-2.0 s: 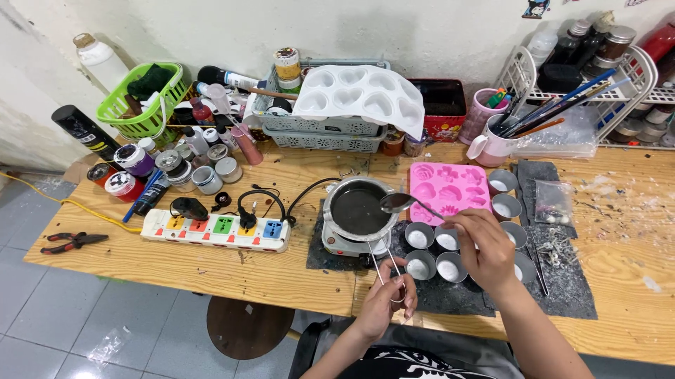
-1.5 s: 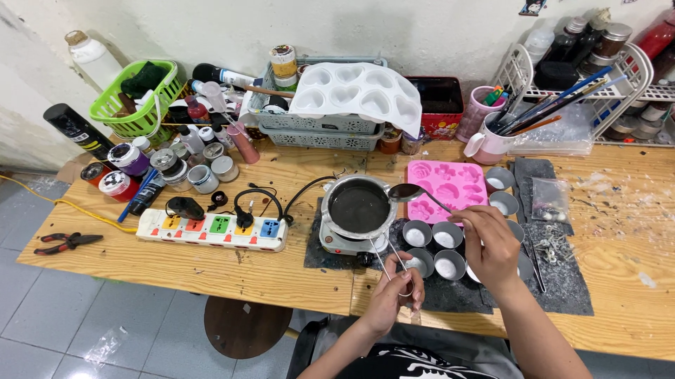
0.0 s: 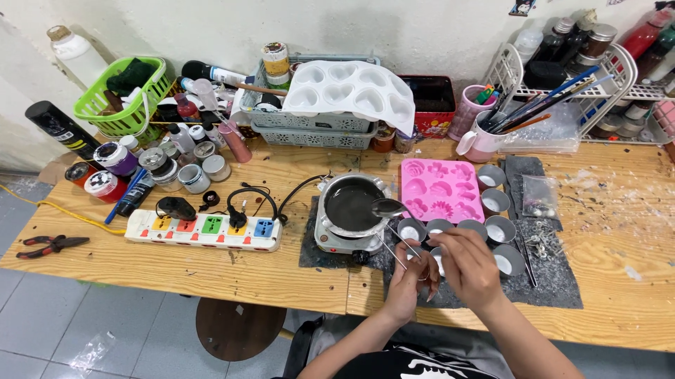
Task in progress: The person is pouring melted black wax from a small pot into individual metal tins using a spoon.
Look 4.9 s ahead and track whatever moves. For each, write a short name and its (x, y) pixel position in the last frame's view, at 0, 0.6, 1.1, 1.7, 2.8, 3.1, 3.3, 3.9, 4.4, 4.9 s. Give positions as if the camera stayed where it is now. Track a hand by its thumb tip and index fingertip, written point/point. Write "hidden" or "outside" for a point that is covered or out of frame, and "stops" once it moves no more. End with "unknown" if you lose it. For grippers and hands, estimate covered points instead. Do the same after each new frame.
metal spoon: (409, 213) (420, 208) (393, 224) (402, 197) (412, 217) (424, 196) (423, 204) (396, 227) (414, 176) (404, 182)
left hand: (419, 256)/(421, 246) (424, 254)/(424, 246) (423, 256)/(419, 240) (424, 254)/(424, 244) (424, 251)/(424, 245) (425, 254)/(425, 244) (426, 253)/(425, 244) (426, 254)/(422, 242) (376, 274)/(387, 269) (307, 251)/(325, 260)
right hand: (441, 243)/(438, 234) (452, 234)/(447, 227) (422, 249)/(419, 237) (429, 220)/(420, 204) (440, 240)/(437, 231) (453, 219)/(449, 210) (454, 226)/(450, 219) (427, 244)/(424, 235) (450, 188)/(446, 183) (433, 183)/(428, 179)

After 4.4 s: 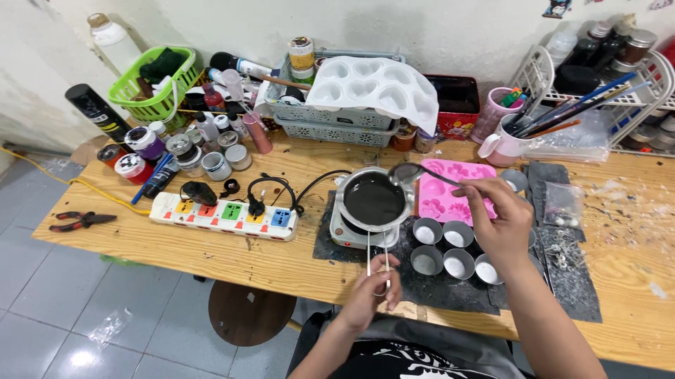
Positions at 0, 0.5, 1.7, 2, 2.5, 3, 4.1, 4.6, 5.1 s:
metal spoon: (430, 174) (420, 180) (436, 212) (431, 198) (428, 165) (430, 174) (401, 171) (364, 180) (376, 173)
left hand: (386, 270)/(397, 266) (319, 243)/(336, 253) (324, 254)/(346, 253) (321, 251)/(340, 248) (299, 226)/(313, 223) (295, 218)/(311, 217) (295, 224)/(311, 221) stops
right hand: (467, 188)/(463, 183) (449, 182)/(444, 178) (460, 237)/(461, 233) (466, 223)/(461, 219) (463, 177)/(455, 172) (476, 172)/(465, 172) (429, 182)/(422, 175) (397, 194)/(388, 185) (412, 182)/(403, 177)

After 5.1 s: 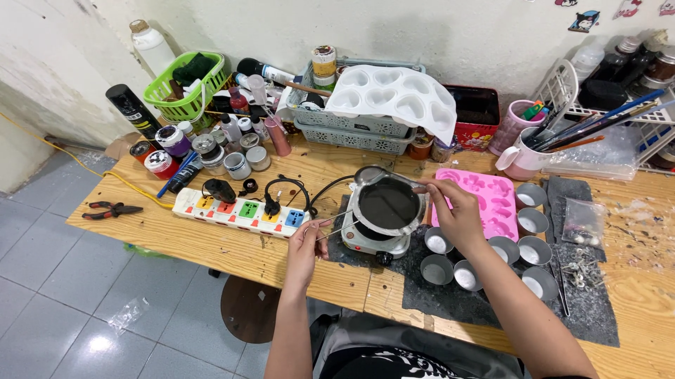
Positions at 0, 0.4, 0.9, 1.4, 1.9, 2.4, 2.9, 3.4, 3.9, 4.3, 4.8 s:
metal spoon: (394, 176) (395, 179) (380, 190) (393, 178) (404, 177) (397, 191) (419, 188) (410, 205) (410, 198) (412, 208) (408, 200)
left hand: (315, 224)/(329, 222) (315, 224)/(329, 222) (314, 224)/(328, 222) (315, 225)/(329, 222) (316, 226)/(330, 225) (314, 228)/(330, 226) (326, 247)/(343, 244) (365, 280)/(377, 271) (390, 292)/(397, 288) (396, 262)/(406, 273) (398, 257)/(410, 270)
right hand: (430, 187)/(421, 181) (439, 188)/(429, 181) (423, 190)/(414, 186) (436, 182)/(427, 178) (440, 186)/(430, 177) (442, 196)/(432, 192) (444, 201)/(439, 190) (436, 190)/(425, 191) (432, 214)/(425, 202) (422, 210)/(415, 204) (423, 210)/(421, 203)

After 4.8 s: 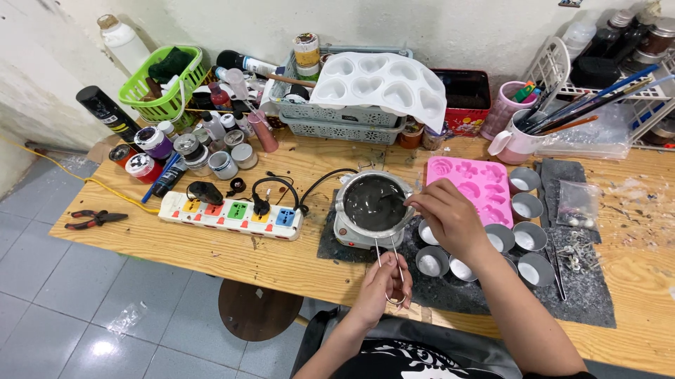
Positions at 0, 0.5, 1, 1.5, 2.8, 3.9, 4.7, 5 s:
metal spoon: (397, 198) (390, 205) (392, 211) (387, 192) (383, 215) (397, 199) (406, 193) (401, 198)
left hand: (389, 255)/(403, 267) (389, 257)/(402, 268) (396, 259)/(405, 267) (398, 258)/(406, 264) (391, 264)/(399, 270) (390, 268)/(398, 273) (386, 267)/(400, 267) (383, 270)/(398, 267)
right hand: (413, 207)/(410, 201) (415, 208)/(412, 203) (403, 214)/(397, 207) (404, 216)/(402, 202) (400, 225)/(394, 215) (414, 209)/(410, 200) (435, 193)/(428, 186) (416, 206)/(411, 199)

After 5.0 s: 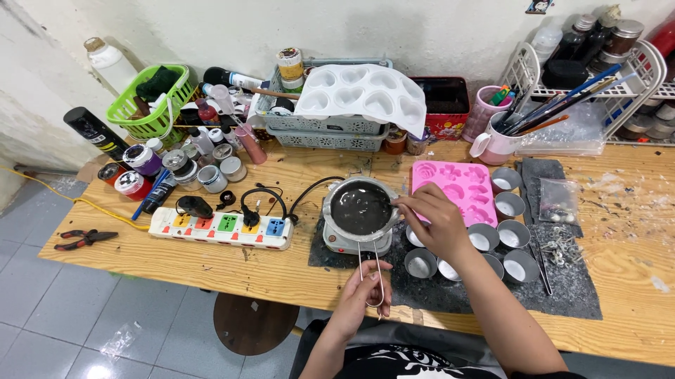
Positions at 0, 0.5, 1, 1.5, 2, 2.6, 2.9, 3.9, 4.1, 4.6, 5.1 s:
small steel pot with wire handle: (361, 211) (364, 209) (364, 209) (364, 209) (364, 209) (364, 209) (364, 209) (379, 207) (403, 204) (461, 212) (479, 215)
metal spoon: (386, 200) (387, 206) (387, 208) (391, 204) (390, 197) (390, 196) (389, 196) (423, 197) (446, 192) (500, 210) (515, 222)
left hand: (374, 272)/(388, 268) (362, 272)/(348, 261) (368, 264)/(361, 273) (377, 263)/(359, 268) (376, 260)/(365, 271) (384, 269)/(357, 259) (354, 270)/(358, 267) (383, 254)/(394, 261) (402, 256)/(412, 265) (452, 265)/(458, 275) (469, 268)/(474, 278)
right hand: (401, 207)/(396, 201) (413, 194)/(405, 193) (415, 197)/(407, 195) (417, 200)/(410, 195) (418, 208)/(411, 199) (416, 216)/(410, 205) (413, 219)/(408, 206) (452, 210)/(446, 200) (477, 206)/(472, 198) (527, 207)/(522, 201) (566, 209)/(555, 207)

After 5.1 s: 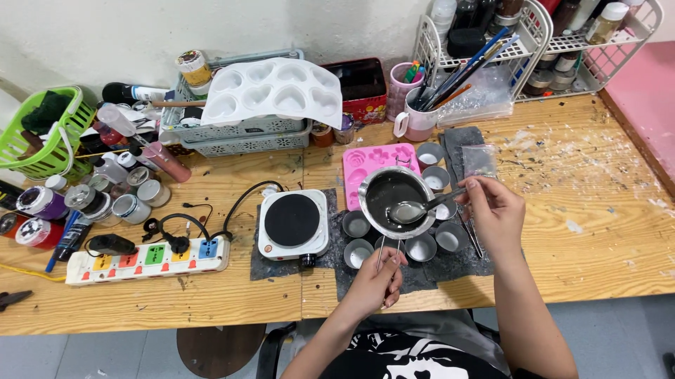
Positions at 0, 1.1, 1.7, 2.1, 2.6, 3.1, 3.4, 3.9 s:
small steel pot with wire handle: (397, 203) (361, 191) (381, 193) (381, 185) (383, 178) (363, 169) (365, 165) (379, 167)
metal spoon: (430, 203) (451, 195) (416, 189) (422, 180) (425, 169) (443, 167) (440, 167) (424, 151)
left hand: (397, 255)/(404, 264) (369, 240)/(376, 246) (387, 245)/(393, 251) (387, 236)/(393, 243) (388, 229)/(394, 235) (372, 217)/(379, 223) (373, 213)/(379, 219) (385, 215)/(392, 221)
right hand: (470, 183)/(462, 183) (476, 190)/(471, 187) (443, 175)/(438, 172) (458, 157)/(452, 158) (458, 145)/(452, 146) (472, 149)/(467, 149) (456, 158)/(453, 155) (453, 137)/(447, 135)

